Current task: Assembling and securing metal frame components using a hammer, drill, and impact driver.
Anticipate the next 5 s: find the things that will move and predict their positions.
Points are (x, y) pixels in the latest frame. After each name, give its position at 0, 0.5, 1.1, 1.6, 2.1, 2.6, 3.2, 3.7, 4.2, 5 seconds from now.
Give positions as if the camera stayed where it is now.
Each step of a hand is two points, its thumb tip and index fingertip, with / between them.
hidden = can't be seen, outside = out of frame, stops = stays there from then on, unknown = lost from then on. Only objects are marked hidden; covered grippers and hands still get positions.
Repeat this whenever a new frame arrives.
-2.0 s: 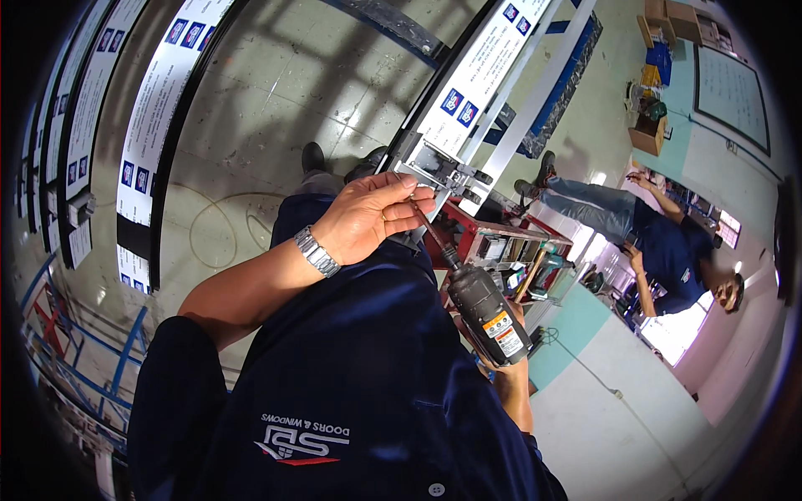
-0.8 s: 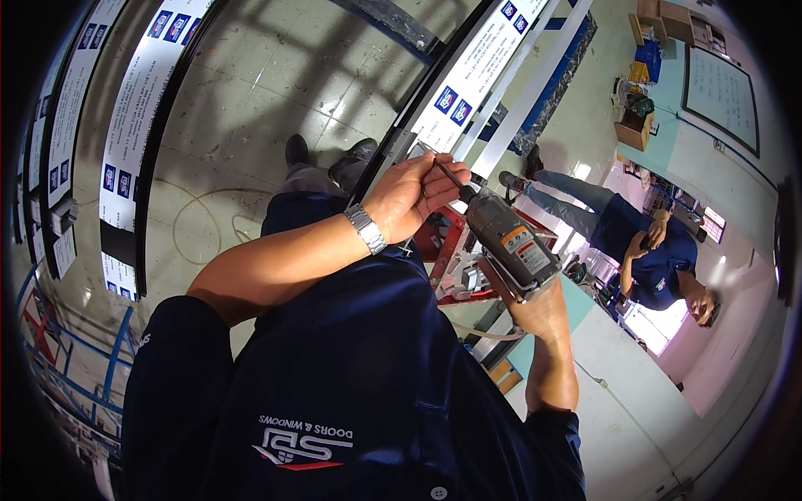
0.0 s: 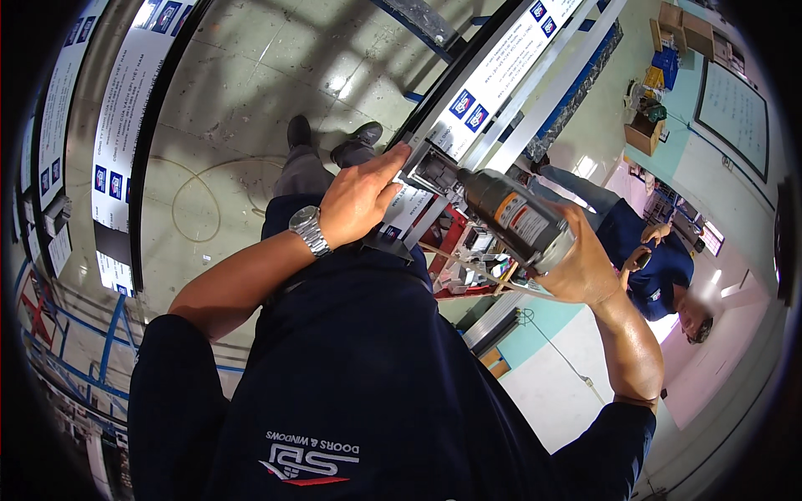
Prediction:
grey pneumatic impact driver: (515, 219) (510, 224) (508, 221) (507, 222) (508, 220) (522, 213) (469, 315) (454, 263) stops
left hand: (396, 186)/(406, 147) (397, 185)/(407, 146) (396, 185)/(406, 148) (401, 186)/(410, 147) (399, 181)/(410, 144) (404, 178)/(410, 139) (373, 158)/(388, 131) (361, 134)/(359, 118) (379, 156)/(395, 117) (384, 167)/(398, 123)
right hand: (514, 268)/(530, 203) (505, 280)/(515, 205) (505, 275)/(517, 204) (504, 276)/(513, 202) (506, 276)/(517, 203) (521, 251)/(531, 215) (456, 327)/(466, 312) (444, 280)/(467, 273) (468, 255)/(480, 247) (461, 202)/(472, 194)

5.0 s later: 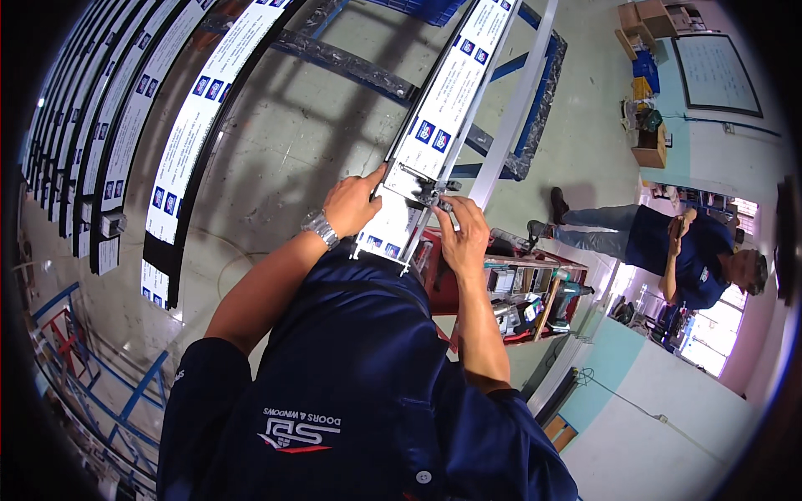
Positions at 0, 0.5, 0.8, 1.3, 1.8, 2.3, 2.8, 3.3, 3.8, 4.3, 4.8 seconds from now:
teal cordless drill: (568, 292) (568, 292) (568, 292) (568, 292) (568, 292) (568, 292) (557, 288) (588, 313) (561, 319) (523, 264) (523, 240)
metal clamp jig: (426, 193) (444, 190) (442, 187) (612, 251) (485, 283) hidden hidden hidden hidden hidden hidden
left hand: (378, 200)/(383, 164) (377, 200)/(382, 165) (376, 199)/(382, 163) (362, 195)/(376, 164) (346, 181)/(351, 165) (317, 168)/(320, 158) (307, 176)/(309, 174) (325, 183)/(330, 175) (383, 193)/(386, 154) (408, 192)/(388, 157) (410, 194)/(391, 156)
right hand: (441, 209)/(448, 200) (458, 198)/(466, 186) (439, 192)/(447, 180) (615, 243)/(608, 238) (483, 284)/(494, 287) (541, 302)/(550, 306) (541, 301)/(558, 297) (567, 323)/(586, 324) (528, 323)/(522, 324) (500, 301)/(505, 285) (501, 279)/(508, 255)

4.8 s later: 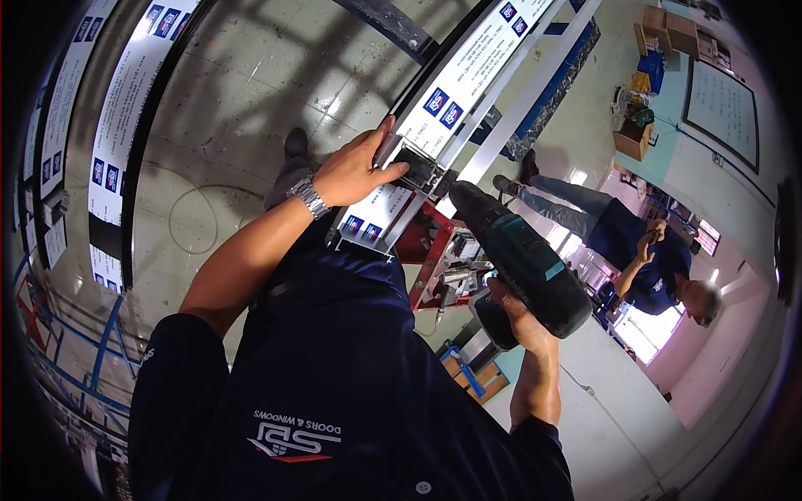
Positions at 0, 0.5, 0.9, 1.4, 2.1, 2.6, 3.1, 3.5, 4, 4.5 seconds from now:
teal cordless drill: (524, 261) (513, 239) (508, 243) (507, 249) (508, 250) (509, 251) (507, 243) (511, 227) (512, 276) (502, 288)
right hand: (491, 289)/(501, 264) (483, 269)/(493, 241) (494, 269)/(491, 237) (499, 267)/(493, 236) (499, 264)/(495, 235) (498, 264)/(496, 230) (502, 261)/(499, 232) (499, 261)/(498, 229) (489, 301)/(495, 271) (499, 295)/(501, 273)

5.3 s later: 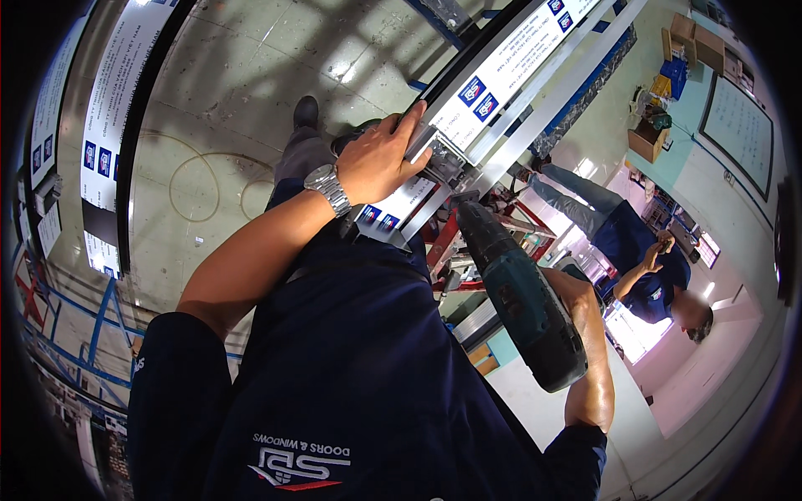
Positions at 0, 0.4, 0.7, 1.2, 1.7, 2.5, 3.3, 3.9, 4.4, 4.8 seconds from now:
teal cordless drill: (526, 298) (533, 288) (519, 273) (512, 272) (510, 271) (510, 268) (539, 305) (492, 276) (521, 261) (526, 250)
left hand: (426, 153)/(415, 102) (425, 154)/(416, 102) (427, 155)/(417, 103) (425, 156)/(415, 103) (424, 157)/(415, 101) (426, 154)/(412, 101) (418, 150)/(410, 96) (370, 133)/(365, 80) (488, 262)/(497, 251) (483, 230)/(481, 227)
right hand: (528, 306)/(528, 276) (533, 291)/(530, 269) (527, 276)/(524, 249) (523, 278)/(523, 256) (523, 278)/(525, 256) (523, 280)/(523, 255) (549, 317)/(548, 282) (473, 293)/(501, 281) (509, 267)/(529, 271) (511, 260)/(530, 261)

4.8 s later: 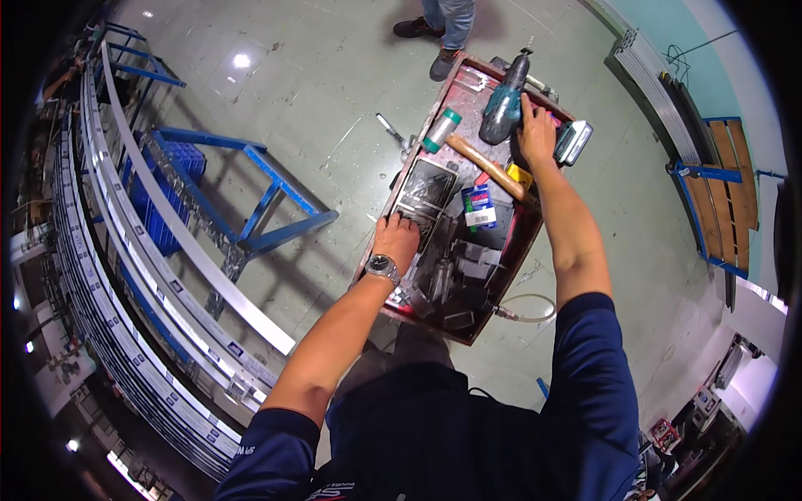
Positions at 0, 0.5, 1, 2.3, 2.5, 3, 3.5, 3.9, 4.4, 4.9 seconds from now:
grey pneumatic impact driver: (441, 281) (441, 281) (453, 286) (291, 444) (289, 446) (277, 449) (256, 441) (258, 439) (251, 438) (236, 424)
teal cordless drill: (504, 105) (490, 115) (490, 115) (490, 115) (490, 115) (490, 115) (490, 115) (490, 115) (490, 115) hidden
small screw: hidden hidden hidden (260, 396) (262, 394) (266, 395) (258, 395) (259, 398) (259, 382) (251, 382)
small screw: hidden hidden hidden hidden hidden hidden (274, 414) (273, 417) (275, 400) (251, 404)
left hand: (415, 232)/(416, 228) (413, 235)/(412, 234) (395, 256)/(397, 248) (254, 394)/(257, 392) (257, 392)/(260, 390) (264, 394)/(265, 392) (255, 394)/(258, 392) (256, 396)/(258, 396) (257, 381)/(259, 380) (251, 407)/(256, 405)
right hand: (527, 130)/(529, 94) (463, 305)/(467, 277) (466, 308)/(472, 273) (320, 442)/(310, 429) (318, 442)/(311, 432) (311, 453)/(312, 445) (293, 446)/(293, 436) (294, 446)/(296, 437) (285, 447)/(273, 433) (266, 439)/(244, 409)

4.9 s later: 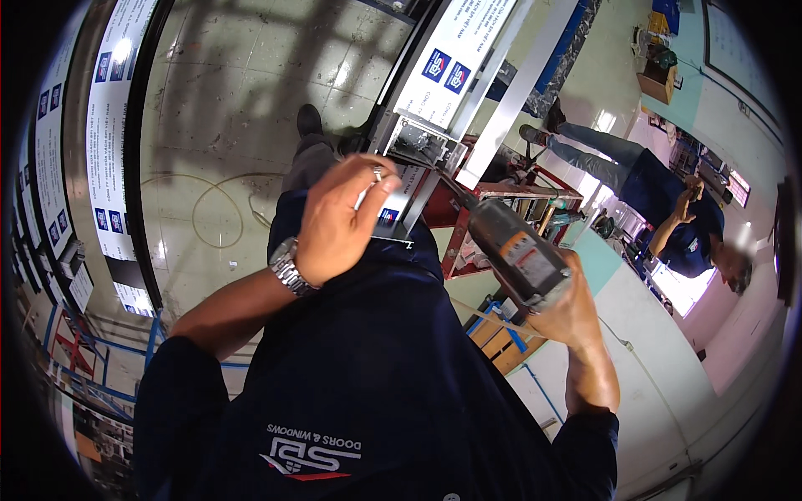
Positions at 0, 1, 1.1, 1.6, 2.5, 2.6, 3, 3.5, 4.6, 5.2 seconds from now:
grey pneumatic impact driver: (519, 253) (509, 255) (510, 255) (512, 250) (505, 243) (503, 241) (503, 231) (536, 303) (508, 318) (527, 277)
small screw: (377, 173) (382, 170) (382, 170) (382, 169) (381, 172) (382, 171) (381, 168) (411, 177) (427, 193) (456, 166)
left hand: (395, 186)/(393, 188) (385, 178)/(378, 172) (385, 179)/(379, 172) (385, 178)/(378, 170) (383, 177)/(380, 167) (382, 177)/(381, 166) (383, 177)/(380, 170) (420, 192)/(432, 177) (422, 179)/(427, 180) (454, 158)/(469, 162)
right hand: (516, 291)/(526, 242) (508, 279)/(504, 239) (508, 280)/(505, 237) (507, 279)/(505, 235) (505, 273)/(503, 232) (505, 271)/(501, 231) (512, 259)/(508, 210) (501, 320)/(512, 295) (476, 326)/(489, 306) (496, 299)/(501, 282)

